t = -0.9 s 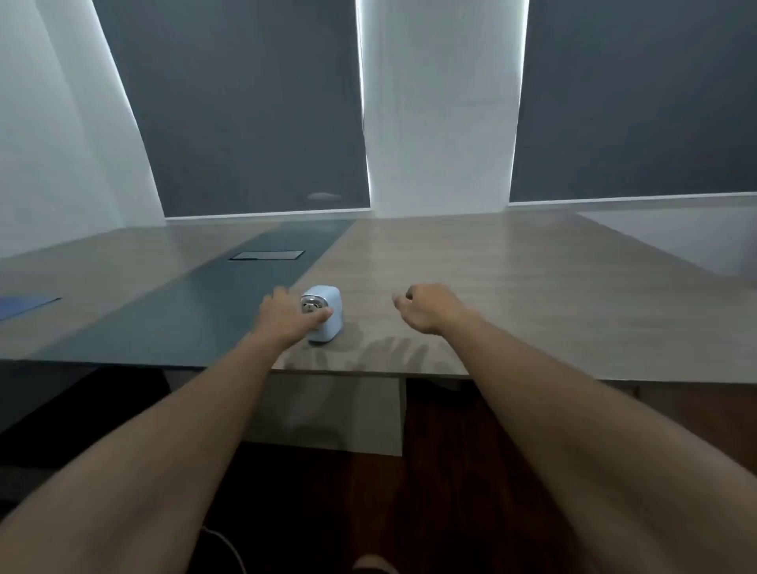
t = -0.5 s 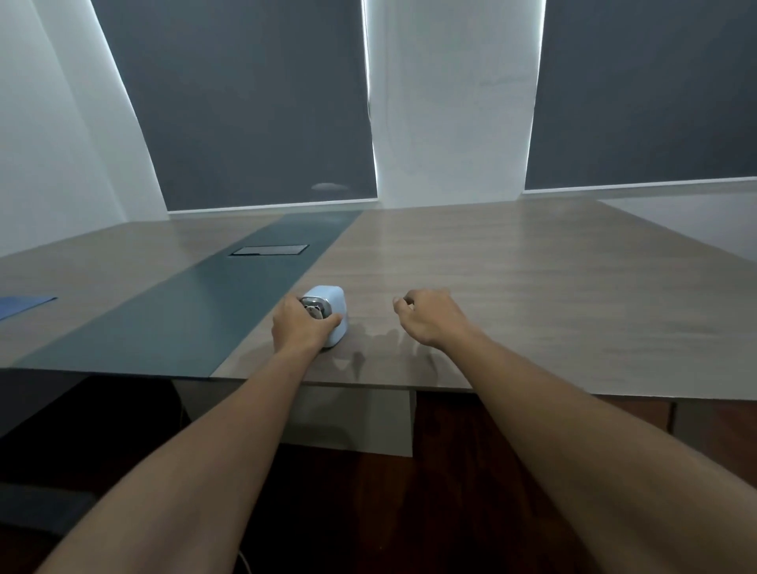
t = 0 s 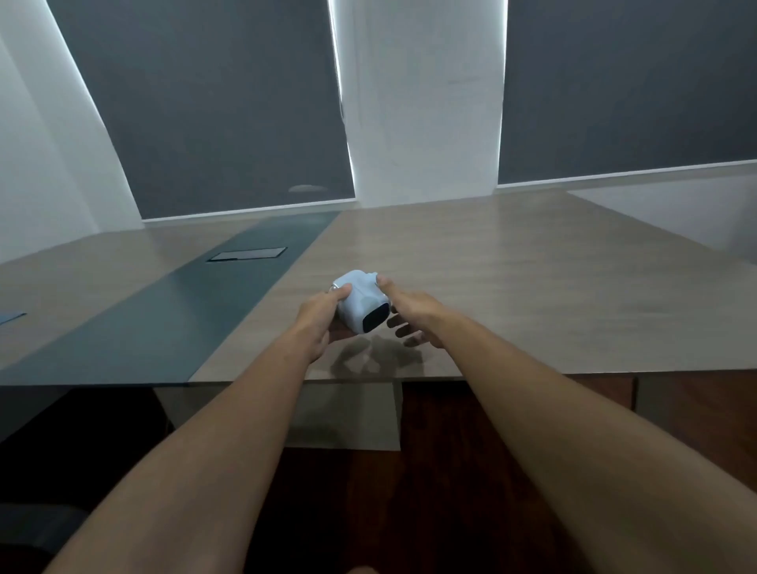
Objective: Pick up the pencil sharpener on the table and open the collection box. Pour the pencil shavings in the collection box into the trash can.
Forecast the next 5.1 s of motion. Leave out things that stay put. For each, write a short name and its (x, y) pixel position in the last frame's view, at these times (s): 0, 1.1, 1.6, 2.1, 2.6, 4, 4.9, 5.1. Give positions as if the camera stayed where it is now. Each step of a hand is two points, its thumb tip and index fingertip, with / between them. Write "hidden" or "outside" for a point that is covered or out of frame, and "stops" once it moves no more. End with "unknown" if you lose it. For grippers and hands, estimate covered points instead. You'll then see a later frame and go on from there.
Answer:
light blue pencil sharpener: (361, 301) (425, 287) (414, 307) (402, 295) stops
translucent shavings collection box: hidden (484, 286) (490, 295) (574, 269) outside outside outside outside
left hand: (353, 288)/(352, 296) (430, 285)/(410, 267) (430, 315)/(403, 289) (505, 255)/(460, 248) outside/(717, 331) outside outside outside
right hand: (380, 273)/(385, 310) (500, 279)/(503, 278) (500, 303)/(508, 290) (580, 272)/(597, 263) outside outside outside outside

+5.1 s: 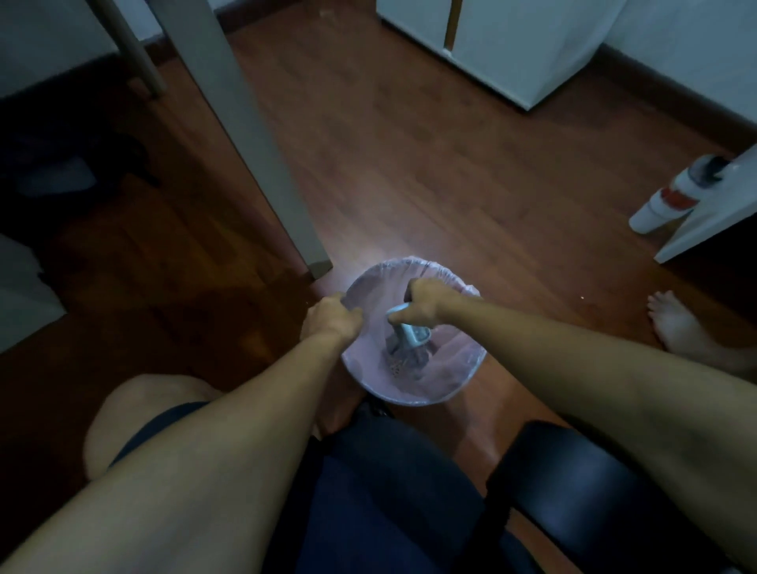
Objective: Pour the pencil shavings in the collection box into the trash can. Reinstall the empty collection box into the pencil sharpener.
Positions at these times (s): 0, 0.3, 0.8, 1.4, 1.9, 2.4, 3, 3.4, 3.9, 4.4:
translucent shavings collection box: (409, 327) (406, 264) outside hidden hidden hidden hidden hidden hidden hidden
left hand: (357, 307)/(349, 300) (353, 239)/(341, 233) outside unknown
right hand: (387, 316)/(411, 315) (372, 244)/(409, 262) outside unknown

